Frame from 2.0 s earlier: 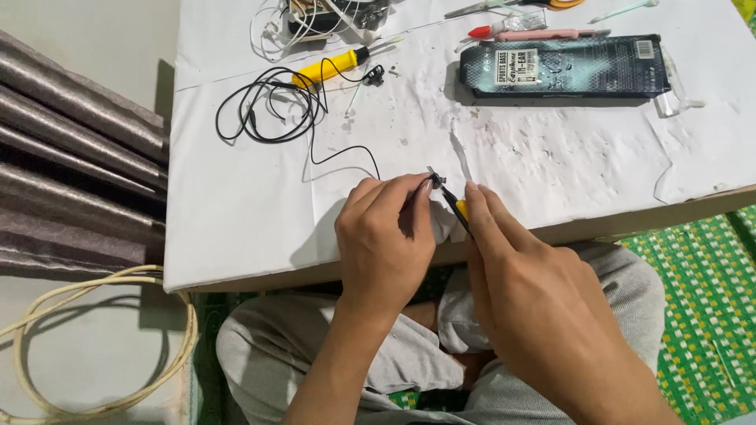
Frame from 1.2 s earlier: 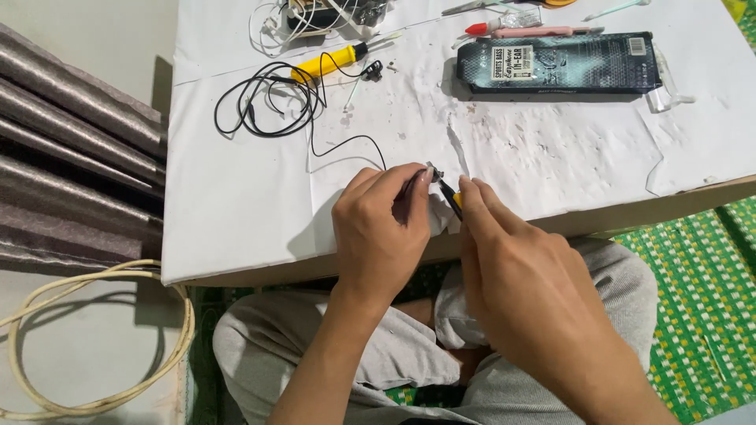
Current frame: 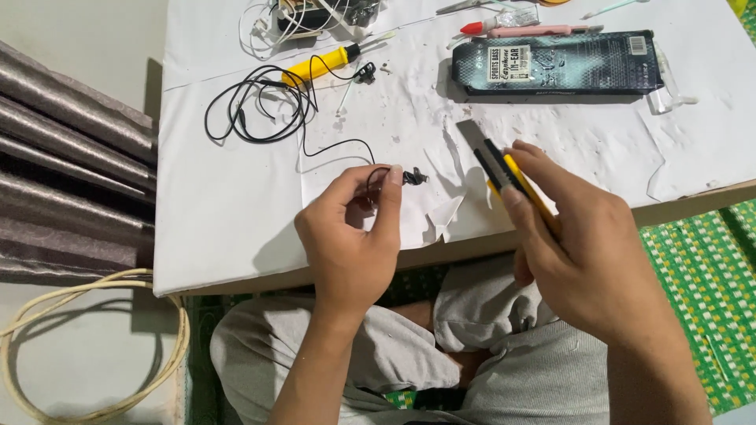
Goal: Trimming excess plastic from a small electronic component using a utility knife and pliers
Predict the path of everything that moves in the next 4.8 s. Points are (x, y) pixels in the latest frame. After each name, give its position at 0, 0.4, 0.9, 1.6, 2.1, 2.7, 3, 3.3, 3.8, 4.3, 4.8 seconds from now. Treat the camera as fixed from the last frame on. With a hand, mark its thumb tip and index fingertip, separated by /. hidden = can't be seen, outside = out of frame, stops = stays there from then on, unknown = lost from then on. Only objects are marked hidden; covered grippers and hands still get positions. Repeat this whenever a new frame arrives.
yellow and black utility knife: (512, 181) (507, 159) (430, 35) (414, 34) (412, 50) (405, 63) (401, 63) (405, 59) (438, 13) (421, 38) (422, 34)
black wired earbud: (410, 177) (404, 170) (390, 61) (373, 61) (385, 111) (385, 148) stops
small round earbud cap: (422, 178) (417, 168) (399, 62) (394, 66) (395, 84) (392, 94) (386, 91) (384, 82) (378, 58) (388, 75) (388, 78)
left hand: (399, 177)/(398, 177) (391, 168)/(393, 170) (379, 55)/(376, 47) (354, 67)/(356, 56) (364, 97)/(378, 94) (384, 106)/(383, 87) (372, 95)/(374, 75) (371, 88)/(376, 78) (374, 71)/(372, 55) (388, 83)/(386, 69) (394, 97)/(388, 73)
right hand: (512, 205)/(508, 164) (472, 188)/(469, 164) (423, 65)/(410, 70) (418, 67)/(398, 61) (416, 87)/(396, 71) (409, 102)/(389, 81) (406, 101)/(383, 74) (410, 87)/(386, 65) (420, 40)/(407, 39) (412, 84)/(403, 66) (405, 87)/(403, 66)

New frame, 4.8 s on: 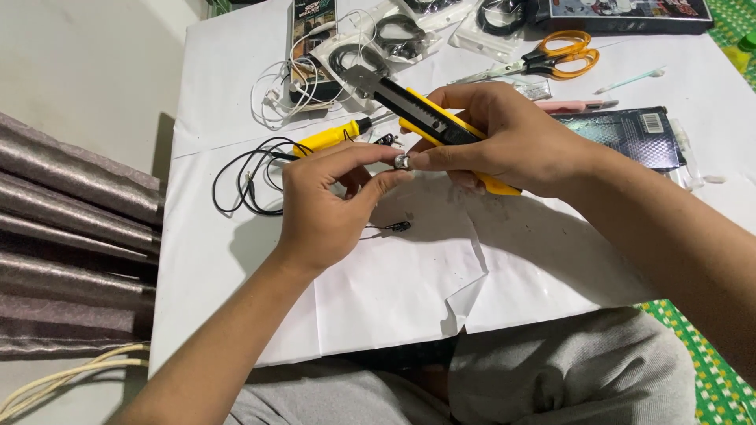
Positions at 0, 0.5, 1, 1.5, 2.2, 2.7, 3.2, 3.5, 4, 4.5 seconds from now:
yellow and black utility knife: (433, 122) (471, 122) (464, 149) (457, 152) (442, 137) (450, 140) (452, 129) (574, 2) (564, 104) (601, 119)
small round earbud cap: (402, 161) (396, 157) (399, 163) (386, 163) (374, 154) (372, 155) (375, 152) (384, 160) (383, 149) (384, 147)
dark printed earphone box: (588, 142) (588, 142) (588, 142) (588, 142) (588, 142) (588, 142) (588, 142) (588, 142) (570, 137) (576, 168)
left hand: (408, 179)/(403, 158) (400, 171)/(395, 162) (399, 173)/(395, 175) (383, 158)/(380, 157) (377, 148)/(379, 165) (379, 149)/(381, 148) (381, 148)/(379, 152) (391, 160)/(393, 158) (387, 151)/(391, 180) (386, 152)/(394, 179)
right hand: (419, 169)/(416, 148) (456, 123)/(452, 146) (456, 158)/(436, 153) (445, 164)/(431, 156) (431, 159)/(426, 139) (438, 157)/(431, 137) (437, 148)/(436, 134) (536, 11)/(542, 38) (557, 164)/(600, 125) (572, 206)/(583, 142)

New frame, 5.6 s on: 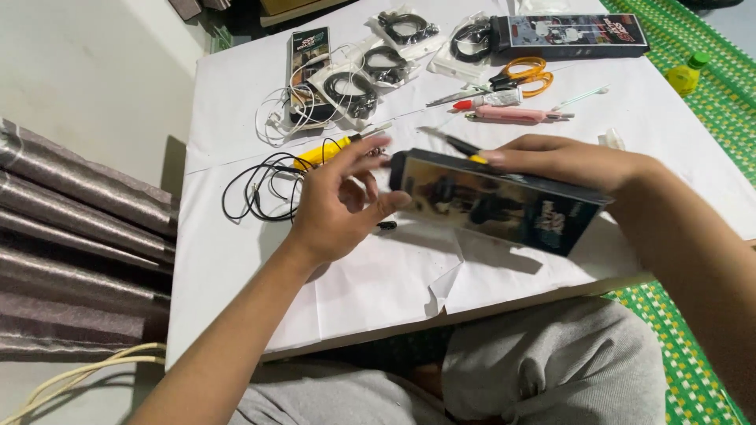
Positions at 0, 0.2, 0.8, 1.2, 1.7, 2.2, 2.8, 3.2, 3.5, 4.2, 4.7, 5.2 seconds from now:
yellow and black utility knife: (472, 153) (483, 150) (531, 151) (526, 146) (530, 148) (528, 150) (520, 155) (520, 159) (512, 164) (510, 163) (509, 163) (463, 162)
small round earbud cap: hidden hidden (382, 203) (382, 203) (382, 203) (382, 203) (382, 203) (382, 203) (367, 207) (371, 209) (369, 214) (374, 206)
dark printed earphone box: (496, 202) (479, 195) (425, 155) (426, 177) (330, 89) (227, 67) (225, 86) stops
left hand: (410, 205)/(392, 140) (392, 181)/(389, 169) (347, 150)/(355, 147) (347, 155)/(360, 159) (252, 119)/(255, 117) (211, 106)/(216, 106) (268, 127)/(267, 120) (377, 235)/(375, 214) (373, 234)/(370, 222) (365, 237)/(362, 234) (377, 250)/(369, 238) (394, 245)/(390, 230)
right hand: (498, 156)/(483, 169) (501, 130)/(474, 133) (538, 88)/(481, 140) (532, 88)/(492, 145) (526, 94)/(505, 156) (515, 103)/(492, 148) (504, 116)/(499, 153) (495, 130)/(498, 160) (475, 146)/(491, 177) (475, 179)/(491, 211) (475, 177)/(493, 209) (450, 191)/(476, 195)

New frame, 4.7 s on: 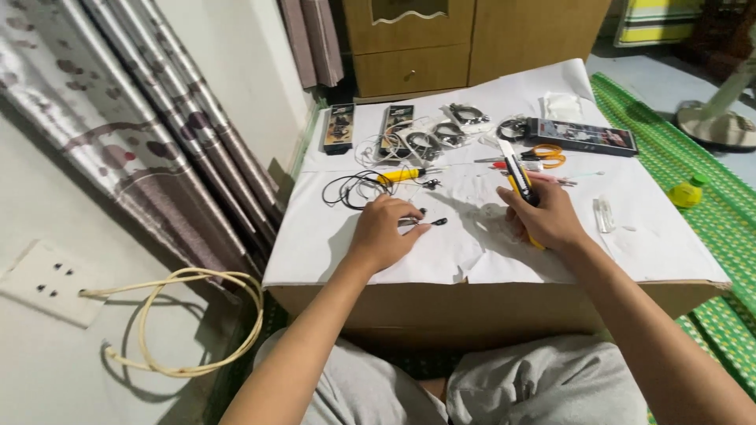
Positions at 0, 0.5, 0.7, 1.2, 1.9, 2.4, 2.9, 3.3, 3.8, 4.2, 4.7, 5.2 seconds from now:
yellow and black utility knife: (521, 187) (492, 185) (463, 175) (474, 153) (463, 155) (468, 156) (470, 154) (470, 157) (481, 143) (483, 142) (477, 160) (475, 162)
black wired earbud: (438, 222) (438, 222) (448, 218) (433, 140) (427, 138) (433, 141) (434, 140) (433, 144) (454, 195) stops
small round earbud cap: (422, 213) (426, 209) (428, 207) (432, 203) (432, 203) (432, 203) (432, 203) (432, 203) (432, 203) (432, 200) (436, 168) (434, 158)
left hand: (425, 230)/(422, 221) (436, 231)/(434, 224) (445, 220)/(439, 218) (431, 143)/(437, 153) (435, 147)/(443, 161) (439, 148)/(442, 161) (437, 152)/(445, 164) (436, 152)/(444, 166) (450, 158)/(455, 171) (440, 206)/(439, 198) (443, 172)/(438, 162) (449, 161)/(444, 123)
right hand: (498, 192)/(507, 217) (481, 201)/(497, 210) (463, 188)/(473, 177) (468, 160)/(476, 158) (459, 160)/(467, 160) (463, 161)/(472, 159) (464, 161)/(473, 160) (464, 165)/(476, 162) (474, 148)/(484, 154) (475, 147)/(486, 153) (466, 168)/(486, 172) (464, 169)/(483, 172)

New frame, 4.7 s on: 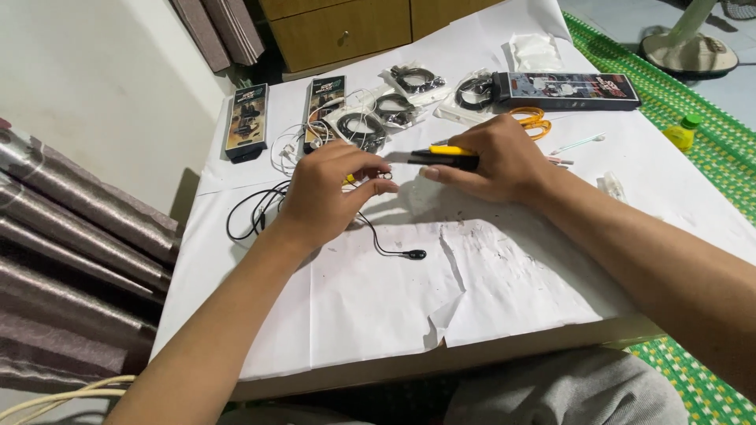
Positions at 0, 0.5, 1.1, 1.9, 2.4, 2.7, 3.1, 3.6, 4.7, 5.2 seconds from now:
small round earbud cap: (386, 176) (379, 166) (380, 158) stops
left hand: (396, 184)/(387, 170) (401, 170)/(384, 114) (394, 163)/(356, 94) (391, 162)/(362, 105) (390, 161)/(363, 105) (393, 165)/(359, 103) (392, 163)/(367, 111) (388, 163)/(369, 120) (387, 163)/(368, 121) (385, 161)/(358, 111)
right hand: (429, 171)/(458, 170) (427, 173)/(455, 171) (430, 162)/(452, 163) (432, 158)/(452, 164) (430, 160)/(453, 165) (429, 163)/(444, 164) (430, 162)/(444, 161) (428, 163)/(448, 168) stops

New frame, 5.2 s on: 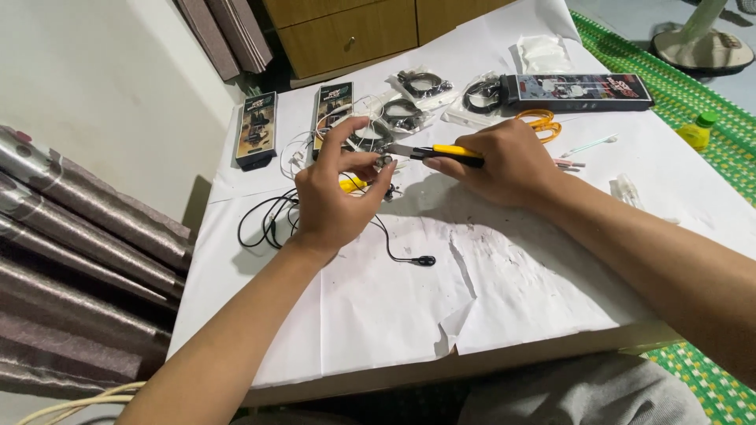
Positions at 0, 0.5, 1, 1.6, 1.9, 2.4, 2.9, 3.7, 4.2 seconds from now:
yellow and black utility knife: (446, 153) (445, 158) (444, 160) (445, 158) (448, 159) (446, 153) (446, 153) (433, 153) (427, 158)
small round earbud cap: (384, 161) (385, 165) (387, 169) (391, 165) (395, 167) (415, 179) (388, 167) (389, 170) (386, 175)
left hand: (391, 166)/(364, 117) (391, 176)/(367, 112) (392, 176)/(370, 109) (395, 164)/(370, 106) (400, 170)/(384, 115) (421, 186)/(406, 126) (401, 175)/(373, 132) (409, 182)/(390, 158) (396, 177)/(390, 160)
right hand: (437, 164)/(457, 168) (431, 170)/(450, 170) (430, 171)/(454, 173) (432, 169)/(448, 169) (434, 170)/(452, 169) (435, 165)/(456, 167) (436, 160)/(460, 168) (420, 164)/(448, 165) (415, 169)/(447, 167)

